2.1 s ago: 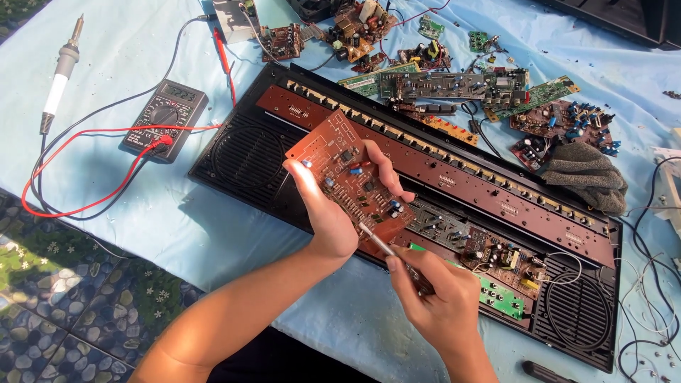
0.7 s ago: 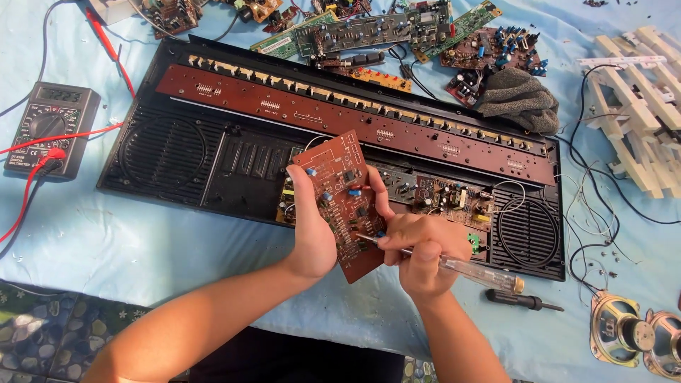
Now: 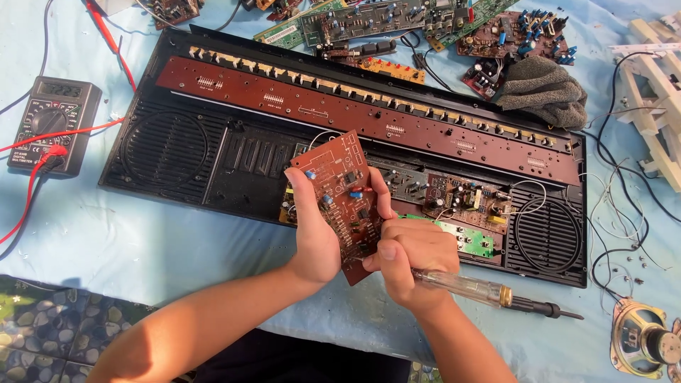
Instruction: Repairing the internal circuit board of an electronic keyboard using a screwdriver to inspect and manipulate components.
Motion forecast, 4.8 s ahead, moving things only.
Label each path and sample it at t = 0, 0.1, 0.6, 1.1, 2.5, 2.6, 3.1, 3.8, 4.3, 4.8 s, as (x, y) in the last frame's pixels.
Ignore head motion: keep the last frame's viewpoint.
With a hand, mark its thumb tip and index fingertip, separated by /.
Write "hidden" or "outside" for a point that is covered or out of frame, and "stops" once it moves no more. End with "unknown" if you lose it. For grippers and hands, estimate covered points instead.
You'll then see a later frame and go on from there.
left hand: (278, 169)/(384, 191) (279, 169)/(383, 191) (277, 167)/(382, 191) (280, 166)/(383, 189) (276, 166)/(384, 196) (277, 165)/(383, 194) (284, 167)/(380, 186) (283, 166)/(377, 179) (286, 166)/(380, 186) (284, 167)/(377, 182)
right hand: (387, 234)/(373, 272) (390, 235)/(374, 273) (386, 238)/(370, 272) (390, 238)/(370, 269) (392, 233)/(369, 264) (401, 233)/(375, 264) (384, 235)/(365, 261) stops

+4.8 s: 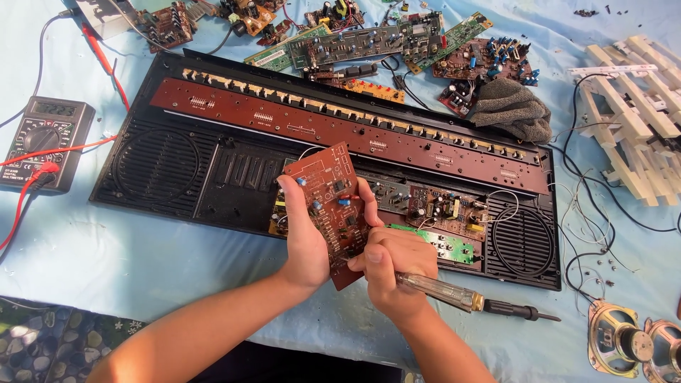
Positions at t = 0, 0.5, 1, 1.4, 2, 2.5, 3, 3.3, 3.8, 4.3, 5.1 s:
reddish-brown circuit board with blue capacitors: (331, 214) (322, 209) (278, 205) stops
clear-handled tester screwdriver with brass cap: (412, 281) (417, 282) (404, 276) (399, 280) stops
left hand: (277, 181)/(365, 195) (253, 192)/(351, 188) (183, 240)/(301, 181) (183, 242)/(300, 185) (186, 238)/(306, 188) (181, 236)/(303, 187) (183, 231)/(302, 183) (186, 229)/(303, 185) (187, 221)/(300, 182) (183, 227)/(301, 183) (179, 232)/(300, 185)
right hand: (373, 242)/(357, 269) (384, 242)/(362, 266) (383, 253)/(366, 262) (374, 248)/(360, 262) (371, 249)/(353, 265) (372, 250)/(352, 265) (367, 252)/(352, 266) (367, 244)/(350, 265) (367, 248)/(350, 266) (374, 250)/(353, 264) (373, 248)/(351, 267)

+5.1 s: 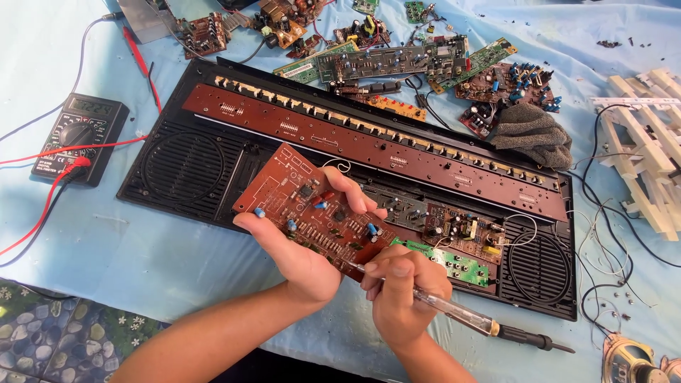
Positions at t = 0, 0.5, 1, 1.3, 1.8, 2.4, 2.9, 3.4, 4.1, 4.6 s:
reddish-brown circuit board with blue capacitors: (314, 212) (316, 211) (315, 212) (316, 212) (317, 210) (320, 208) (315, 165) (304, 191) (297, 218) (304, 232)
clear-handled tester screwdriver with brass cap: (421, 295) (419, 295) (423, 294) (419, 294) (420, 296) (425, 291) (466, 256) (398, 275) (384, 277) (371, 281)
left hand: (224, 229)/(337, 193) (229, 224)/(338, 190) (229, 225)/(338, 192) (228, 227)/(339, 193) (230, 224)/(339, 191) (236, 214)/(341, 185) (240, 143)/(341, 135) (235, 234)/(331, 167) (238, 282)/(335, 193) (256, 301)/(348, 205)
right hand: (401, 259)/(377, 276) (400, 260)/(378, 273) (398, 256)/(376, 273) (392, 261)/(375, 274) (395, 261)/(377, 276) (406, 264)/(382, 270) (484, 284)/(482, 188) (347, 250)/(369, 231) (352, 246)/(355, 237) (347, 250)/(352, 244)

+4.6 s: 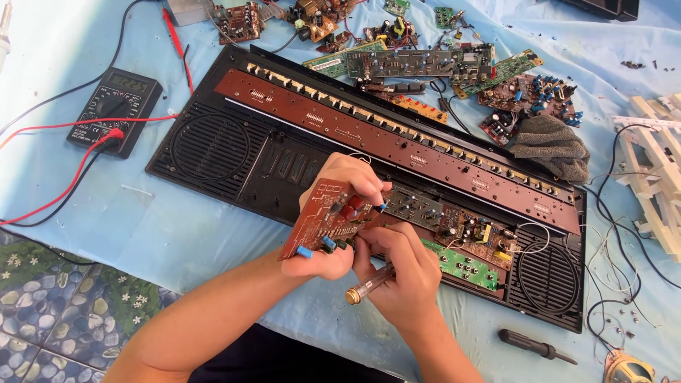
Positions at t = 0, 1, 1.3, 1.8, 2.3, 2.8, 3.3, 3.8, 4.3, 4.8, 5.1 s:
reddish-brown circuit board with blue capacitors: (332, 218) (345, 218) (343, 222) (336, 228) (333, 235) (330, 238) (331, 238) (328, 241) (301, 221) (309, 188) (320, 168)
clear-handled tester screwdriver with brass cap: (385, 273) (387, 267) (392, 269) (386, 275) (377, 283) (374, 287) (382, 281) (380, 289) (397, 296) (453, 252) (447, 224)
left hand: (284, 280)/(374, 195) (290, 281)/(382, 198) (288, 283)/(379, 196) (283, 291)/(379, 204) (292, 292)/(384, 214) (290, 294)/(382, 218) (286, 296)/(382, 215) (296, 291)/(385, 218) (241, 286)/(351, 199) (236, 237)/(347, 173) (243, 197)/(347, 149)
right hand: (362, 242)/(369, 236) (368, 236)/(376, 235) (372, 236)/(379, 235) (368, 240)/(376, 239) (365, 246)/(369, 241) (361, 250)/(366, 246) (369, 243)/(375, 242) (364, 250)/(370, 247) (385, 249)/(392, 251) (424, 221)/(430, 214) (412, 235)/(411, 234)

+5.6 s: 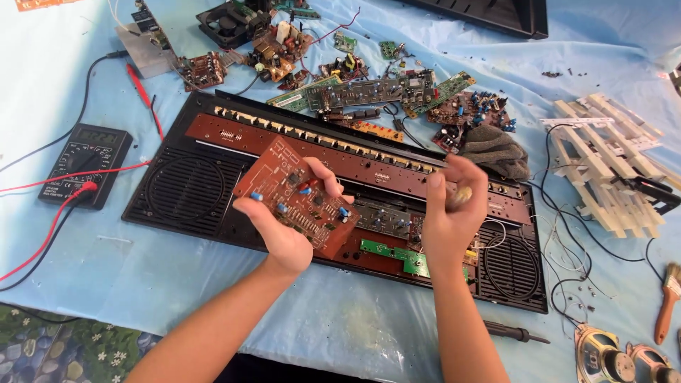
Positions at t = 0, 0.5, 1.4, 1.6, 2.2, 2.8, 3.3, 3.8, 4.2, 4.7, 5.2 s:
reddish-brown circuit board with blue capacitors: (297, 199) (303, 204) (308, 218) (306, 211) (311, 201) (314, 204) (317, 206) (314, 206) stops
clear-handled tester screwdriver with brass cap: (453, 199) (364, 273) (358, 273) (354, 272) (355, 262) (358, 264) (359, 268) (356, 270) (358, 267) (353, 273) (350, 274)
left hand: (228, 209)/(318, 175) (242, 213)/(337, 190) (256, 246)/(346, 202) (254, 240)/(341, 193) (265, 229)/(338, 186) (265, 221)/(347, 191) (269, 195)/(346, 194) (273, 207)/(350, 197) (272, 210)/(349, 200) (270, 223)/(350, 196) (267, 221)/(347, 199)
right hand: (435, 176)/(450, 161) (332, 245)/(341, 229) (333, 237)/(331, 237) (335, 232)/(331, 233) (343, 228)/(339, 231) (340, 231)/(337, 235) (337, 236)/(333, 238) (337, 238)/(332, 243) (332, 238)/(330, 242) stops

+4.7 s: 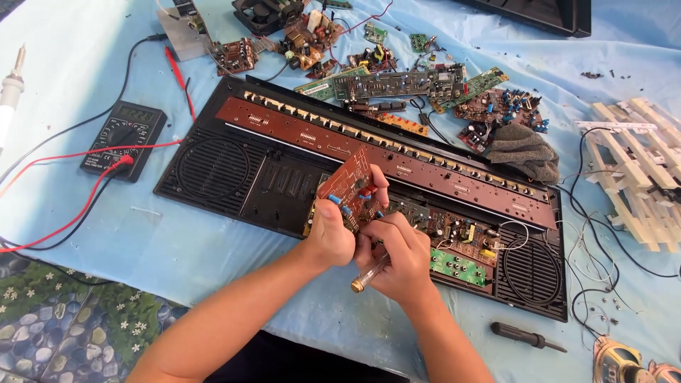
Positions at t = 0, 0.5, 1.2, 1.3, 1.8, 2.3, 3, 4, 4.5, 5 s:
reddish-brown circuit board with blue capacitors: (350, 195) (349, 194) (347, 195) (347, 194) (344, 196) (342, 213) (345, 237) (357, 237) (351, 235) (347, 223)
clear-handled tester screwdriver with brass cap: (384, 261) (381, 262) (383, 264) (385, 261) (387, 263) (393, 268) (386, 266) (394, 259) (394, 248) (386, 257)
left hand: (311, 204)/(386, 185) (307, 202)/(384, 187) (304, 206)/(384, 189) (304, 209)/(387, 189) (300, 211)/(384, 188) (300, 258)/(379, 195) (327, 284)/(381, 204) (369, 245)/(389, 203) (386, 229)/(383, 199) (360, 251)/(382, 200)

